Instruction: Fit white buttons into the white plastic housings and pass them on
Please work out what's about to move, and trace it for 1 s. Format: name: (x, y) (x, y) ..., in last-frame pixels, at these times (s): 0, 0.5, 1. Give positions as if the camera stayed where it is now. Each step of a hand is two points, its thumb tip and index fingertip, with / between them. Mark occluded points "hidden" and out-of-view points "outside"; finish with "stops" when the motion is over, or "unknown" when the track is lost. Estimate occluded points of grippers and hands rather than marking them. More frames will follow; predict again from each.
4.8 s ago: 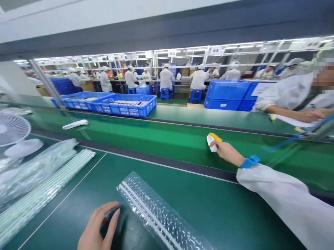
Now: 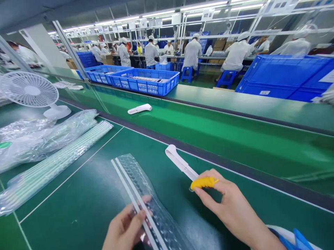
white plastic housing: (184, 165) (189, 176) (213, 228)
right hand: (194, 188)/(191, 194) (196, 180)/(193, 185) (231, 226)/(229, 229)

